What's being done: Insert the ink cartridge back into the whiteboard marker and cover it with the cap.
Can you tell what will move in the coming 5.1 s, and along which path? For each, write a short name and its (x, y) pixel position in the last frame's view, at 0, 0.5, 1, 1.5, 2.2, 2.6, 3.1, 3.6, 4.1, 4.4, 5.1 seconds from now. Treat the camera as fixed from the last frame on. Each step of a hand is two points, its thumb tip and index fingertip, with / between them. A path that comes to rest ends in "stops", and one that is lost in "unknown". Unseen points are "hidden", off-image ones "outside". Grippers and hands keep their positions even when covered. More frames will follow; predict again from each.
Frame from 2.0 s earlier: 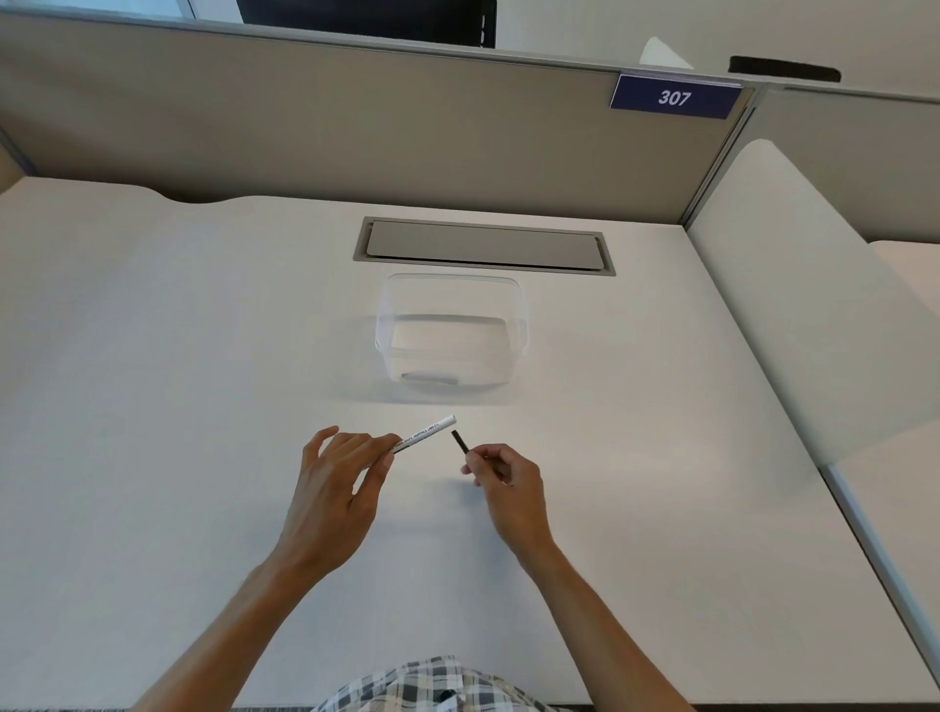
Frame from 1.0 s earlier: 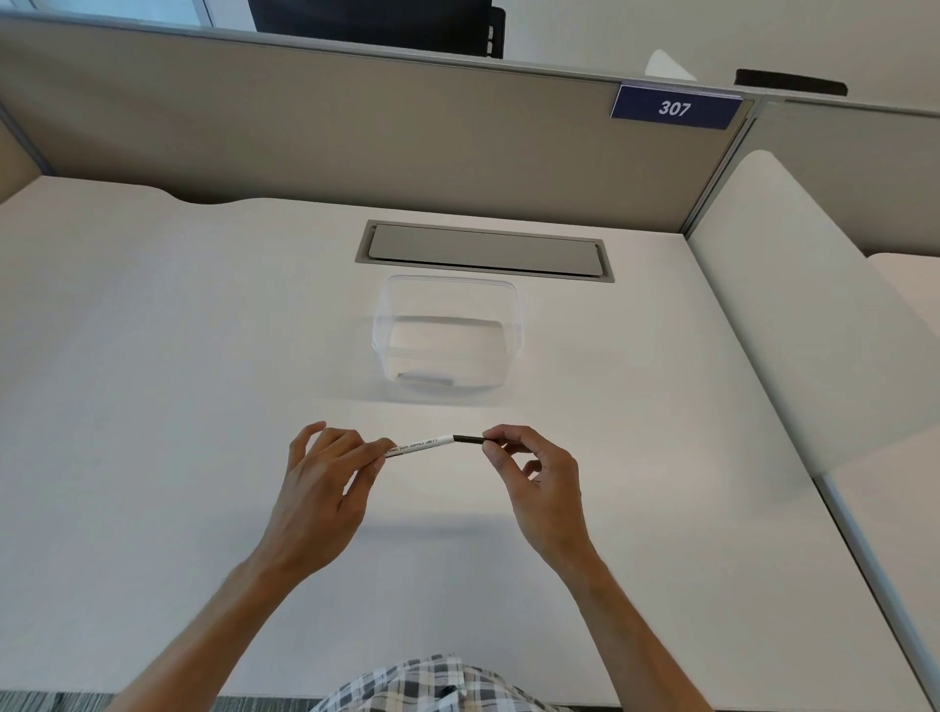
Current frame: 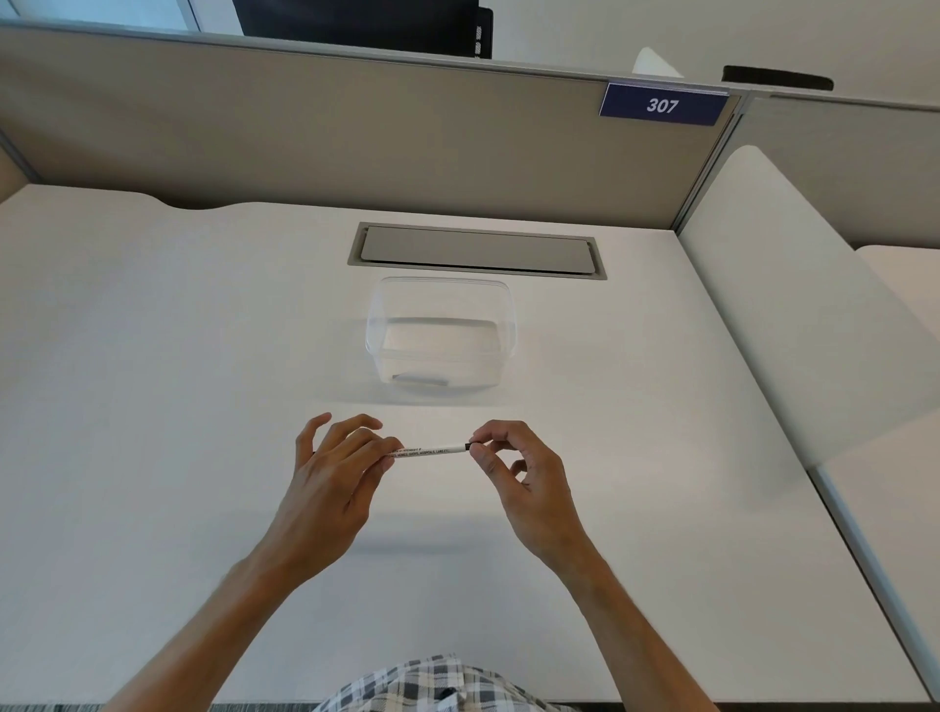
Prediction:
left hand: (384, 455)/(398, 454) (393, 457)/(407, 450) (381, 449)/(398, 443) (393, 455)/(409, 446) (381, 445)/(400, 440) (392, 447)/(410, 437) (381, 445)/(400, 439) (390, 443)/(410, 435) (392, 439)/(408, 437) (408, 444)/(413, 449) (395, 436)/(400, 431)
right hand: (476, 446)/(474, 446) (485, 428)/(474, 456) (477, 448)/(472, 449) (487, 429)/(481, 462) (486, 443)/(482, 446) (493, 425)/(487, 458) (482, 442)/(481, 441) (492, 427)/(481, 458) (486, 445)/(483, 457) (486, 453)/(486, 469) (483, 435)/(475, 452)

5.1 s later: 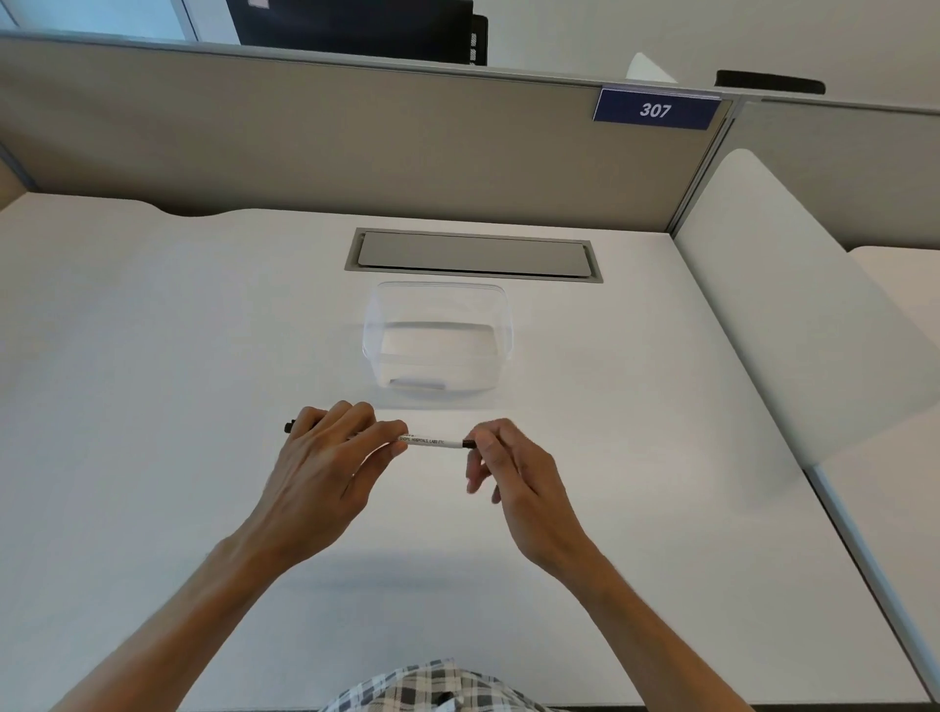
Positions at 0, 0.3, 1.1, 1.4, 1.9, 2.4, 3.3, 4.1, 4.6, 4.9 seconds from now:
left hand: (391, 440)/(397, 436) (390, 440)/(396, 438) (398, 446)/(401, 444) (387, 440)/(395, 438) (391, 441)/(402, 443) (390, 434)/(394, 428) (388, 436)/(397, 441) (388, 438)/(396, 430) (396, 447)/(418, 452) (417, 465)/(433, 459)
right hand: (479, 439)/(472, 456) (463, 455)/(458, 435) (470, 442)/(480, 492) (459, 453)/(458, 456) (468, 439)/(466, 447) (470, 436)/(476, 477) (462, 446)/(461, 452) (471, 442)/(482, 478) (466, 419)/(462, 420) (469, 407)/(458, 400)

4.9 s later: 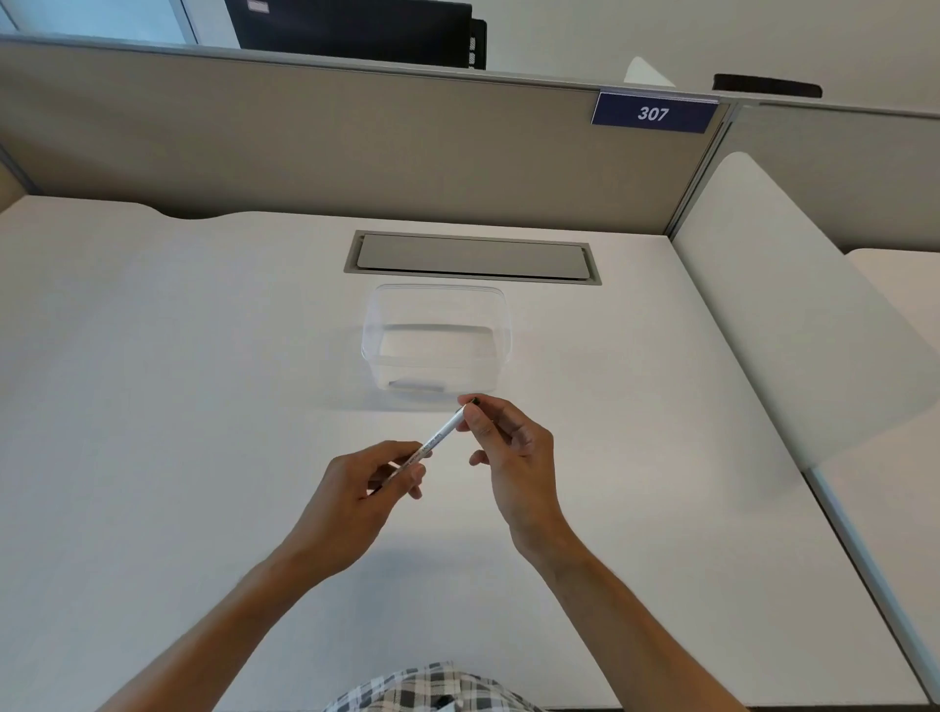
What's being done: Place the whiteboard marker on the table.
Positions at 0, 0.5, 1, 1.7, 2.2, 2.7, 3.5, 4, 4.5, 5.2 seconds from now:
white whiteboard marker: (429, 445) (450, 438) (449, 455) (463, 456) (454, 467) (453, 467) hidden hidden hidden (452, 442)
left hand: (416, 467)/(431, 461) (440, 472)/(449, 469) (437, 483)/(443, 493) (384, 486)/(366, 441) stops
right hand: (468, 409)/(457, 402) (486, 389)/(456, 418) (456, 376)/(464, 433) (469, 410)/(477, 448) (461, 412)/(469, 450) (460, 411)/(467, 451) (458, 407)/(463, 450) (455, 413)/(458, 451) (449, 416)/(462, 452) (472, 430)/(461, 439)

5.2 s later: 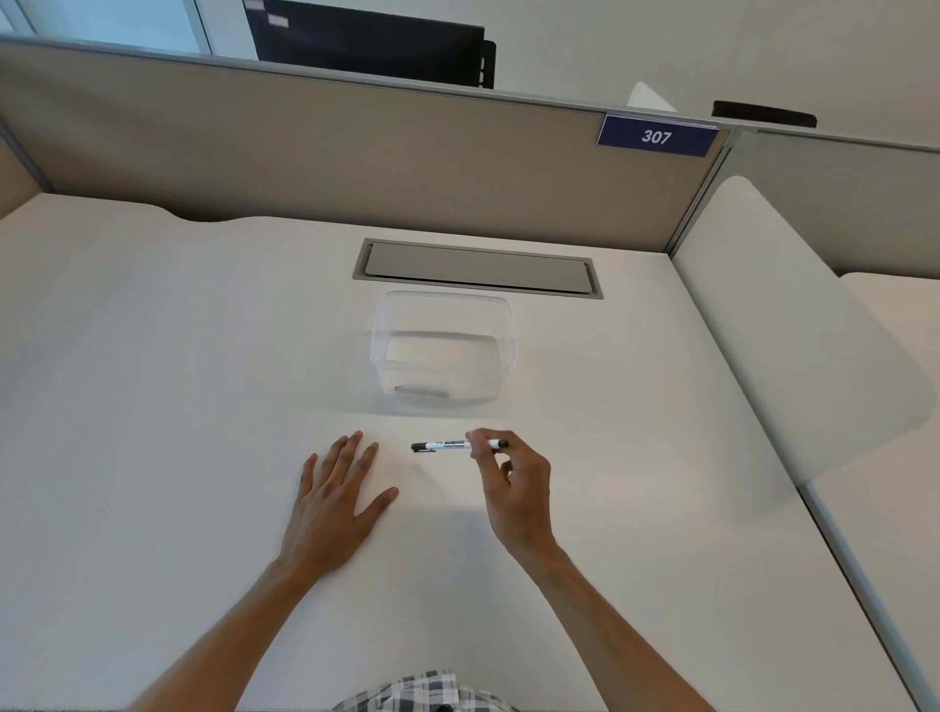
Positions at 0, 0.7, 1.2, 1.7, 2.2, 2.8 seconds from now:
white whiteboard marker: (458, 445) (450, 485) (435, 491) stops
right hand: (479, 434)/(467, 443) (454, 499)/(463, 509) (430, 492)/(453, 507) (432, 470)/(447, 487) stops

